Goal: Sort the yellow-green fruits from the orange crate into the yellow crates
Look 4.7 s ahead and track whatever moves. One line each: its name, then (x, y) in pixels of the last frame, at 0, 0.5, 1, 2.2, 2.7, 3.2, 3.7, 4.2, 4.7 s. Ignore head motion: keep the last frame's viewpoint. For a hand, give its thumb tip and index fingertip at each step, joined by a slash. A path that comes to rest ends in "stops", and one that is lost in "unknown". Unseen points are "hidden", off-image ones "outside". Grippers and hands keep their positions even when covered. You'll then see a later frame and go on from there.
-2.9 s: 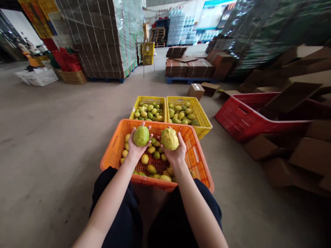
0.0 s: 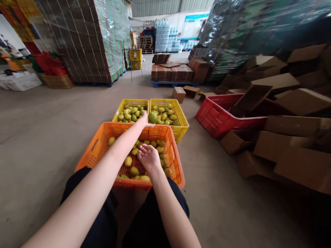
large yellow citrus fruit: (128, 161) (128, 161) (128, 161) (90, 156) (87, 155) (93, 148) (108, 151) (105, 160) (98, 178)
small green citrus fruit: hidden hidden hidden hidden hidden hidden (131, 150) (126, 160) (126, 176)
right hand: (144, 146)/(145, 145) (146, 146)/(147, 143) (154, 144)/(154, 142) (158, 149)/(158, 149) unknown

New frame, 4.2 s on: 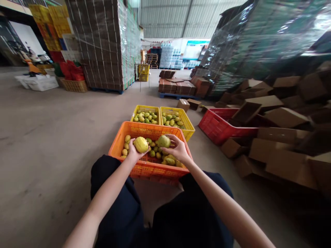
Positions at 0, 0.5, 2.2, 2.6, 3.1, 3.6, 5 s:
large yellow citrus fruit: (141, 145) (138, 156) hidden (145, 140) (147, 138) (145, 138) (151, 147)
small green citrus fruit: (164, 142) (166, 150) (160, 138) (158, 139) (161, 139) (162, 138) hidden
left hand: (135, 138)/(141, 137) (137, 148)/(142, 150) unknown
right hand: (160, 148)/(163, 136) (162, 157)/(166, 143) (157, 141)/(160, 135) (158, 139)/(159, 136) (161, 137)/(162, 134) (164, 136)/(165, 137) (147, 153)/(150, 141)

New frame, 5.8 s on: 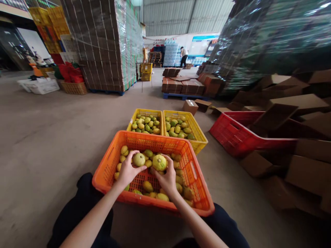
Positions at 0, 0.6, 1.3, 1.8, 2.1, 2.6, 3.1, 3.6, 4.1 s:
large yellow citrus fruit: (159, 163) (160, 163) (161, 162) (164, 167) (167, 165) stops
small green citrus fruit: (139, 160) (143, 162) (139, 157) (136, 158) (138, 154) (144, 157) (142, 160) (139, 162) (126, 163)
left hand: (146, 166)/(140, 153) (144, 163)/(144, 154) (133, 151)/(145, 158) (134, 151)/(138, 152) (133, 147)/(139, 148) (141, 147)/(148, 150) (139, 152)/(145, 153) (137, 155)/(144, 155) (124, 156)/(132, 157)
right hand: (153, 167)/(162, 156) (158, 167)/(161, 156) (166, 156)/(155, 161) (167, 156)/(160, 159) (170, 155)/(163, 157) (172, 156)/(167, 158) (173, 157)/(168, 158) (170, 163)/(165, 159) (171, 162)/(165, 160)

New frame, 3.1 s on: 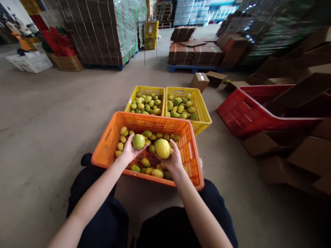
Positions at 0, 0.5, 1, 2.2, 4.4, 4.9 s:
large yellow citrus fruit: (162, 148) (163, 151) (165, 149) (167, 144) (157, 161) (177, 109)
small green citrus fruit: (138, 142) (135, 144) (122, 145) (142, 139) hidden hidden
left hand: (134, 134)/(141, 135) (132, 137)/(140, 137) (119, 138)/(127, 140) (139, 132)/(143, 132) (122, 158)/(123, 155) unknown
right hand: (169, 139)/(164, 141) (166, 145)/(161, 141) (167, 144)/(162, 142) (170, 139)/(166, 140) (152, 154)/(151, 160) (181, 130)/(177, 128)

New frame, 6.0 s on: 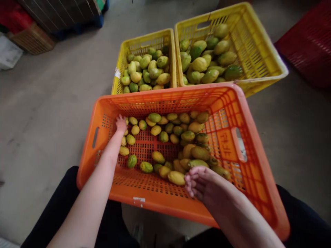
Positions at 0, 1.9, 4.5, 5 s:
large light green citrus fruit: (198, 165) (222, 156) (206, 156) (179, 147)
left hand: (128, 125)/(125, 118) (160, 155)/(161, 148) (163, 154)/(162, 147) (157, 148)/(152, 150)
right hand: (196, 170)/(192, 173) (263, 168)/(255, 168) (215, 179)/(218, 157) (185, 179)/(186, 160)

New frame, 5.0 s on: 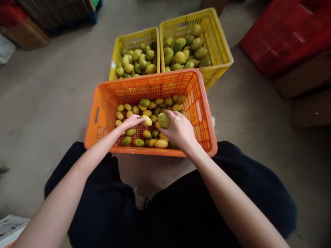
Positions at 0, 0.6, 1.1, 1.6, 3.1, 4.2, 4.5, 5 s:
large light green citrus fruit: (164, 121) (141, 126) (132, 134) (151, 141) (149, 144) (144, 131) (146, 133) (142, 156)
small yellow citrus fruit: (146, 121) (130, 135) (115, 129) (120, 130) (113, 141) (116, 127) (116, 130) (111, 147)
left hand: (147, 120)/(144, 123) (141, 145)/(139, 132) (124, 137)/(118, 119) (114, 116)/(130, 140) (129, 153)/(128, 131) (110, 113)/(111, 110) (112, 111)/(112, 119) (115, 114)/(110, 139)
right hand: (162, 127)/(163, 117) (132, 138)/(141, 113) (126, 141)/(125, 122) (148, 122)/(143, 130) (148, 126)/(143, 126) (148, 111)/(137, 109) (149, 108)/(136, 116) (136, 135)/(134, 141)

